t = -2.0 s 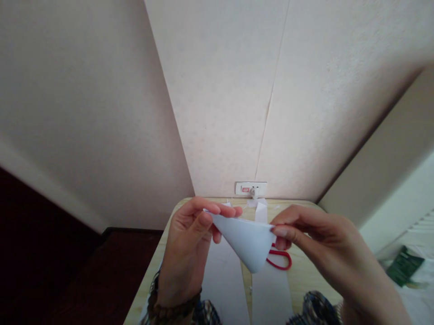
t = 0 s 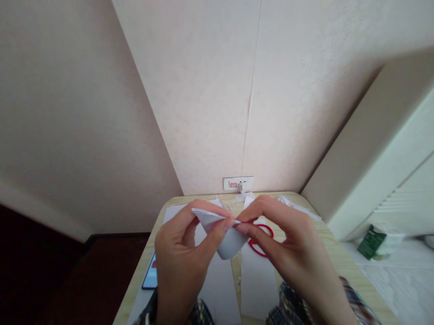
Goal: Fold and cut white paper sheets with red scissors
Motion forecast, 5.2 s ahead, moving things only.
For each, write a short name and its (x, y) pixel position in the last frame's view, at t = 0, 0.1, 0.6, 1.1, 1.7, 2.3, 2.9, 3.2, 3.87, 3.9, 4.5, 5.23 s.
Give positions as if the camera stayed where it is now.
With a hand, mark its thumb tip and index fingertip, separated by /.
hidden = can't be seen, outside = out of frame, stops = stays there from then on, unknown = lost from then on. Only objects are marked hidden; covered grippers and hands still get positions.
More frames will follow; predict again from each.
folded white paper triangle: (224, 235) (225, 235) (229, 234) (238, 242) (250, 232) (248, 240) (244, 254) (253, 256) (254, 243) (257, 244) (248, 250) (283, 227)
left hand: (225, 216)/(229, 220) (229, 217)/(230, 218) (230, 214)/(231, 213) (240, 220)/(243, 226) (250, 221)/(249, 237) (246, 220)/(254, 237) (240, 222)/(251, 235) (246, 230)/(259, 235) (244, 235)/(251, 250) (245, 235)/(252, 250) (239, 227)/(244, 243) (237, 232)/(243, 249)
right hand: (235, 223)/(239, 232) (236, 221)/(245, 237) (239, 219)/(243, 226) (242, 219)/(246, 223) (257, 211)/(264, 218) (264, 209)/(278, 222) (250, 222)/(256, 226) (256, 217)/(265, 231) (253, 218)/(256, 237) (255, 217)/(258, 236) (261, 212)/(268, 224) (311, 192)/(321, 201)

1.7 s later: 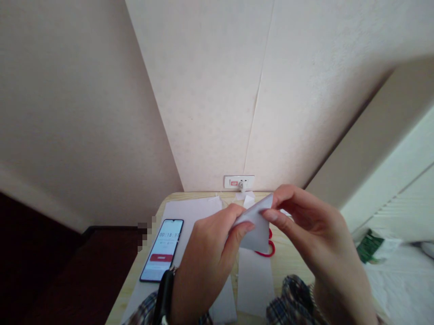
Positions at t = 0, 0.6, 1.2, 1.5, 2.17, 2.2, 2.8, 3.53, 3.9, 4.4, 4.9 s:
folded white paper triangle: (252, 229) (251, 236) (245, 250) (255, 253) (256, 240) (259, 241) (250, 247) (286, 225) (320, 202) (247, 213) (228, 241)
left hand: (252, 218)/(250, 234) (249, 217)/(256, 234) (242, 219)/(253, 232) (247, 227)/(261, 232) (246, 231)/(252, 247) (247, 231)/(254, 247) (241, 223)/(245, 240) (239, 228)/(244, 245) (211, 210)/(217, 218) (209, 207)/(213, 205) (222, 207)/(231, 214)
right hand: (261, 208)/(268, 215) (267, 206)/(282, 220) (253, 219)/(259, 223) (259, 214)/(268, 229) (256, 215)/(258, 234) (258, 214)/(261, 233) (264, 210)/(272, 222) (317, 192)/(326, 200) (357, 176)/(365, 192) (280, 194)/(284, 203) (233, 233)/(251, 252)

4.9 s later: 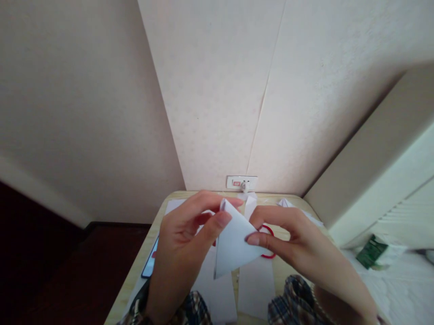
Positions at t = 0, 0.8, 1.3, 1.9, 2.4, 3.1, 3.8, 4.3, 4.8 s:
folded white paper triangle: (235, 240) (243, 228) (255, 208) (226, 180) (221, 177) (229, 183) (219, 204) (227, 183) (199, 181)
left hand: (229, 206)/(238, 213) (236, 203)/(235, 213) (229, 205)/(235, 210) (228, 202)/(228, 208) (226, 200)/(225, 203) (234, 201)/(232, 208) (174, 190)/(166, 180) (232, 216)/(232, 210) (232, 203)/(224, 204)
right hand: (239, 233)/(256, 252) (255, 222)/(250, 223) (278, 207)/(266, 213) (268, 201)/(265, 204) (231, 224)/(240, 251) (237, 234)/(246, 253) (245, 250)/(263, 281) (239, 233)/(253, 253) (248, 227)/(252, 228)

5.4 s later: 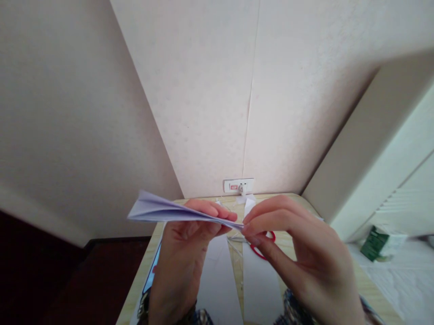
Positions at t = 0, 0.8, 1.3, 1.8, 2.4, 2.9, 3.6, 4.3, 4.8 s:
folded white paper triangle: (173, 210) (187, 192) (174, 211) (165, 222) (185, 212) (192, 242) (202, 208) (213, 214) (230, 219)
left hand: (226, 214)/(217, 215) (227, 214)/(214, 207) (226, 227)/(189, 177) (226, 232)/(190, 176) (238, 239)/(210, 181) (179, 194)/(193, 181) (203, 224)/(180, 177) (220, 227)/(211, 212) (234, 229)/(223, 212)
right hand: (248, 230)/(243, 242) (235, 231)/(240, 243) (235, 226)/(241, 244) (234, 227)/(237, 256) (237, 221)/(245, 227) (249, 219)/(259, 218) (257, 214)/(250, 211) (241, 227)/(241, 229) (241, 216)/(246, 227)

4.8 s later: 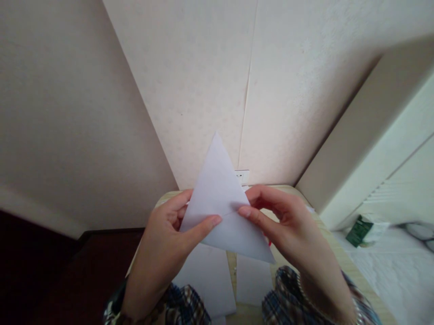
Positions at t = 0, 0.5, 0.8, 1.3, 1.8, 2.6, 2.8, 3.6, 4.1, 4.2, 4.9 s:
folded white paper triangle: (222, 208) (235, 204) (239, 200) (243, 194) (234, 197) (237, 199) (234, 201) (223, 195) (224, 196) (222, 203) (221, 202)
left hand: (226, 218)/(216, 201) (211, 212)/(205, 198) (211, 204)/(206, 199) (205, 197)/(196, 180) (192, 196)/(184, 173) (187, 198)/(174, 165) (205, 208)/(187, 166) (220, 204)/(217, 197) (229, 209)/(224, 208) (231, 210)/(227, 208) (227, 210)/(223, 211)
right hand: (234, 204)/(238, 216) (251, 194)/(255, 207) (251, 193)/(261, 210) (255, 189)/(265, 206) (250, 192)/(262, 213) (249, 195)/(256, 212) (246, 197)/(251, 215) (245, 198)/(255, 216) (247, 199)/(261, 220) (245, 200)/(260, 220) (241, 200)/(245, 214)

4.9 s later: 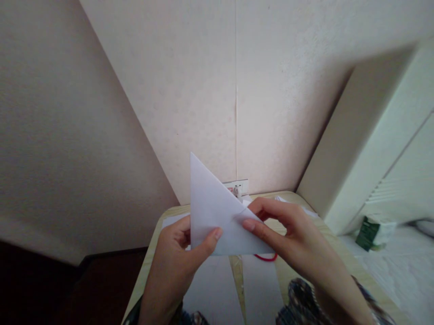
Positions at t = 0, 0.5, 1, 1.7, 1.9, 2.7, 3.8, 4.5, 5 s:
folded white paper triangle: (218, 219) (226, 221) (221, 226) (216, 222) (216, 224) (213, 231) (241, 211) (243, 217) (242, 221)
left hand: (224, 228)/(222, 228) (229, 227)/(228, 231) (223, 221)/(223, 220) (229, 226)/(222, 228) (233, 229)/(225, 227) (235, 233)/(227, 231) (230, 229)/(224, 223) (208, 220)/(205, 223) (199, 217)/(194, 214)
right hand: (237, 217)/(242, 230) (244, 209)/(253, 232) (243, 217)/(255, 238) (242, 216)/(252, 237) (243, 219)/(254, 239) (240, 218)/(251, 238) (259, 200)/(263, 215) (251, 207)/(251, 218) (245, 215)/(244, 220)

